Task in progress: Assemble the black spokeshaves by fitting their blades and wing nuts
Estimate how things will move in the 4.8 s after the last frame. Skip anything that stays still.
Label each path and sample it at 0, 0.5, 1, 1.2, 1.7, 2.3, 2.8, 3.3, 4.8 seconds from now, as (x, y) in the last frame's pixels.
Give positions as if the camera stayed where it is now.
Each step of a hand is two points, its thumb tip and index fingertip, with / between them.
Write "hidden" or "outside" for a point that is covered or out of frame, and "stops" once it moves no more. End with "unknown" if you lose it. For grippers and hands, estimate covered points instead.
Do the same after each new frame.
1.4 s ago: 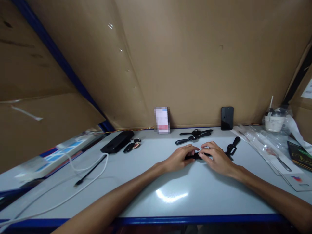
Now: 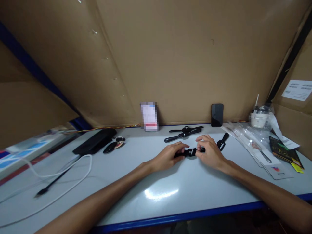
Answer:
black spokeshave: (190, 153) (191, 153) (188, 151) (189, 150) (183, 146) (185, 146) (185, 146) (184, 145) (205, 135)
black spokeshave: (183, 135) (183, 135) (183, 135) (183, 135) (183, 135) (183, 135) (179, 138) (173, 132) (189, 154)
steel blade with cap and wing nut: (192, 153) (192, 153) (190, 157) (191, 159) (194, 162) (194, 159) hidden hidden hidden
left hand: (182, 156)/(190, 149) (183, 156)/(190, 149) (183, 155)/(188, 146) (182, 154)/(186, 146) (178, 142)/(180, 139) (179, 144)/(180, 139) (171, 143)/(173, 140) (172, 134)/(166, 143) (188, 157)/(179, 161)
right hand: (198, 152)/(197, 154) (200, 151)/(190, 144) (194, 162)/(189, 165) (194, 164)/(193, 168) (187, 168)/(183, 151) (191, 158)/(194, 158) (186, 168)/(183, 157) (184, 165)/(182, 151) (188, 157)/(192, 159)

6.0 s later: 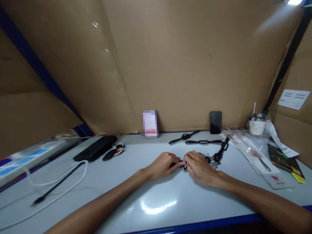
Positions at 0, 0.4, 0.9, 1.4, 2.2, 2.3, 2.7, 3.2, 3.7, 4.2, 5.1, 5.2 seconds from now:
right hand: (190, 166)/(184, 168) (186, 166)/(185, 165) (189, 161)/(189, 165) (189, 162)/(187, 162) (185, 159)/(185, 168) (185, 159)/(185, 166) (183, 161)/(182, 167) (185, 160)/(185, 169) (186, 158)/(185, 167) (184, 161)/(185, 169) (194, 161)/(187, 160) (195, 160)/(187, 153)

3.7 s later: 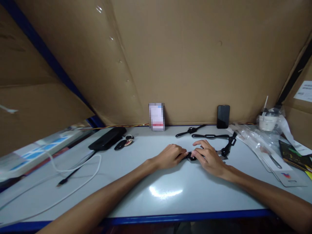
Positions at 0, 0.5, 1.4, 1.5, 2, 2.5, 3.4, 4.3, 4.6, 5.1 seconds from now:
right hand: (193, 151)/(192, 159) (191, 153)/(191, 161) (200, 154)/(194, 153) (201, 153)/(193, 146) (200, 155)/(192, 147) (200, 157)/(189, 143) (195, 157)/(188, 154) (192, 159)/(190, 158) stops

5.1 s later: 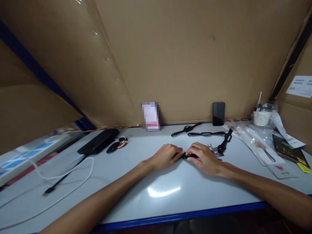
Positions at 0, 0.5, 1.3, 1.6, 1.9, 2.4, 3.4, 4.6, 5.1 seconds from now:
black spokeshave: (188, 156) (190, 155) (189, 157) (183, 156) (193, 151) (214, 146) (218, 147) stops
black spokeshave: (188, 129) (188, 129) (188, 129) (188, 129) (183, 133) (181, 134) (188, 155) (187, 158) (187, 158)
square steel blade: hidden (190, 157) (187, 149) (186, 148) hidden hidden hidden (212, 139) (212, 139)
black cap plate with wing nut: (191, 155) (199, 144) (203, 144) (205, 144) hidden hidden hidden hidden hidden
left hand: (184, 152)/(177, 160) (184, 152)/(177, 159) (184, 150)/(180, 155) (179, 141)/(184, 135) (176, 140)/(176, 135) (176, 140)/(180, 133) (187, 162)/(188, 152) (177, 164)/(189, 157) (178, 163)/(185, 161)
right hand: (188, 158)/(186, 157) (198, 146)/(196, 145) (189, 155)/(185, 148) (183, 170)/(180, 157) (195, 154)/(195, 153) (212, 148)/(208, 146) (197, 151)/(195, 150) (195, 153)/(188, 154) (197, 155)/(186, 160)

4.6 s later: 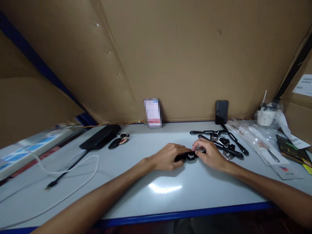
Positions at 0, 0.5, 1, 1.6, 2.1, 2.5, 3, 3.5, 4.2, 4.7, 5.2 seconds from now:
black spokeshave: (189, 156) (189, 156) (189, 156) (189, 156) (190, 156) (190, 156) (187, 154) (186, 147) (183, 140) (183, 140) (179, 141)
black spokeshave: (233, 137) (233, 137) (233, 137) (233, 137) (233, 137) (233, 137) (233, 137) (233, 137) (233, 138) (212, 135) (215, 132)
square steel blade: hidden hidden hidden hidden hidden hidden hidden (186, 154) (193, 156) stops
silver wing nut: (191, 157) (192, 156) (192, 157) (191, 156) (191, 157) (190, 155) (189, 156) (198, 158) (211, 161) stops
left hand: (179, 161)/(191, 155) (179, 161)/(187, 159) (179, 161)/(187, 159) (179, 161)/(186, 159) (179, 161)/(189, 157) (179, 161)/(186, 159) (179, 158)/(188, 153) (176, 152)/(187, 142) (180, 143)/(184, 137) (189, 161)/(191, 146) (178, 143)/(184, 140)
right hand: (197, 152)/(190, 152) (199, 153)/(188, 158) (199, 155)/(189, 162) (199, 154)/(187, 158) (200, 153)/(190, 159) (199, 152)/(188, 156) (195, 157)/(186, 154) (190, 164)/(188, 163) (228, 130)/(229, 130) (217, 135)/(210, 133) (195, 164)/(192, 161)

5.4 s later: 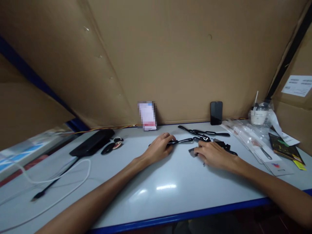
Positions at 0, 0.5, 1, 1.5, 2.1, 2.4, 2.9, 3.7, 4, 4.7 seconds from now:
black spokeshave: (210, 144) (210, 144) (210, 144) (210, 144) (210, 144) (216, 145) (213, 144) (189, 147) (186, 146) (186, 146)
black spokeshave: (173, 142) (169, 139) (170, 141) (181, 150) (184, 154) (184, 154) (185, 156) (190, 158) stops
square steel blade: (193, 152) (189, 137) stops
black cap plate: (198, 150) (180, 132) stops
silver wing nut: (204, 164) (204, 164) (204, 164) (206, 156) (210, 149) (210, 149) (210, 149) (210, 149) (210, 149) hidden
left hand: (170, 145)/(176, 142) (170, 139)/(171, 142) (171, 141)/(172, 143) (181, 150)/(183, 147) (182, 154)/(182, 152) (184, 157)/(182, 154) (185, 160)/(184, 155) (190, 163)/(188, 157) (190, 163)/(187, 157) (187, 163)/(187, 157)
right hand: (202, 154)/(195, 156) (206, 140)/(201, 144) (199, 143)/(192, 139) (209, 158)/(206, 160) (221, 151)/(226, 149) (225, 155)/(226, 151) (226, 150)/(225, 149) (198, 149)/(196, 150) (208, 135)/(205, 138) (212, 145)/(210, 149)

